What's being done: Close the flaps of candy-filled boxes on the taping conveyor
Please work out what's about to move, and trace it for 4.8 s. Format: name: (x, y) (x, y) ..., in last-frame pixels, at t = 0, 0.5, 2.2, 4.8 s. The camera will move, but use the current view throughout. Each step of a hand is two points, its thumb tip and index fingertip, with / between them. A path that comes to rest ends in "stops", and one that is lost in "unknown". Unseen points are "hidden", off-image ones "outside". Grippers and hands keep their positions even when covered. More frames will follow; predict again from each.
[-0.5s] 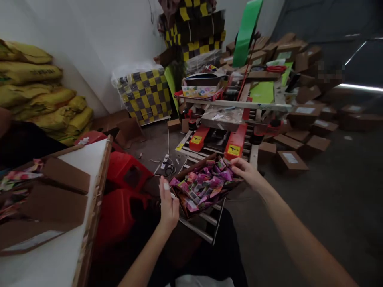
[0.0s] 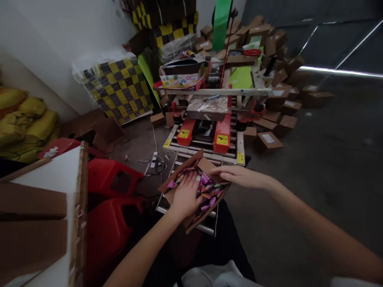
cardboard box of candy: (195, 190) (190, 188) (194, 180) hidden
left hand: (205, 195)/(200, 175) (200, 185)/(195, 170) (188, 168)/(187, 158) (174, 200)/(163, 187)
right hand: (216, 174)/(207, 173) (199, 157)/(197, 151) (194, 183)/(195, 166) (219, 161)/(213, 153)

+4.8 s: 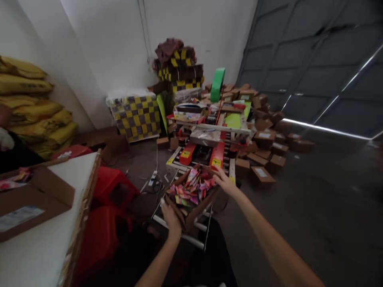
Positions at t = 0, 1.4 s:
left hand: (174, 202)/(166, 190) (198, 192)/(201, 183)
right hand: (212, 174)/(208, 171) (201, 196)/(211, 183)

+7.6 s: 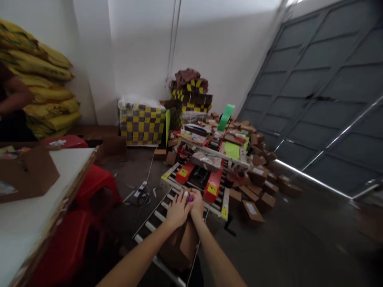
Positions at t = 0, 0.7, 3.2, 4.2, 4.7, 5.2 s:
cardboard box of candy: hidden hidden hidden outside (42, 281) (184, 221)
left hand: (191, 206)/(188, 195) (188, 202)/(191, 200) outside unknown
right hand: (198, 196)/(195, 188) (188, 216)/(187, 204) (131, 248)/(129, 238) outside (106, 272)/(108, 268) (208, 228)/(205, 222)

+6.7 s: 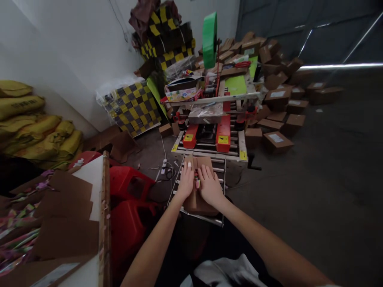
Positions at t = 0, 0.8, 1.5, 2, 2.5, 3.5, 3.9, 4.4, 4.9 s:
cardboard box of candy: (42, 255) (42, 255) (42, 255) (46, 264) (103, 211) (198, 178) stops
small pink candy packet: outside outside outside outside (97, 282) (172, 216) hidden hidden hidden
left hand: (191, 166)/(192, 161) (197, 177)/(198, 166) outside outside (41, 272)/(67, 259) (165, 208)/(161, 214) (196, 172)/(195, 170) (202, 184)/(201, 167) (198, 170)/(199, 161)
right hand: (200, 180)/(197, 168) (194, 206)/(199, 176) (163, 172)/(162, 161) (59, 256)/(58, 258) (117, 211)/(125, 209) (224, 173)/(226, 175) (224, 175)/(220, 170) (205, 155)/(202, 148) (198, 150)/(201, 146)

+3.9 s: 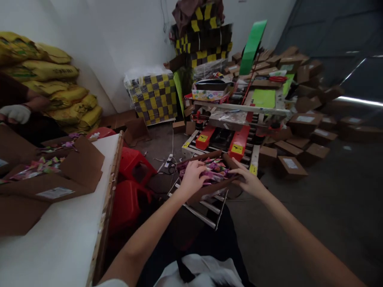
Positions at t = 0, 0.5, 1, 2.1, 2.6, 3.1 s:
cardboard box of candy: (206, 176) (203, 177) (204, 177) (208, 185) stops
left hand: (208, 170)/(207, 168) (208, 183)/(212, 167) (207, 170)/(209, 162) (213, 176)/(215, 169) (203, 166)/(205, 159) (208, 172)/(208, 164)
right hand: (232, 180)/(229, 175) (218, 157)/(216, 150) (211, 151)/(215, 148) (229, 160)/(228, 153) (209, 162)/(216, 155) (201, 183)/(211, 166)

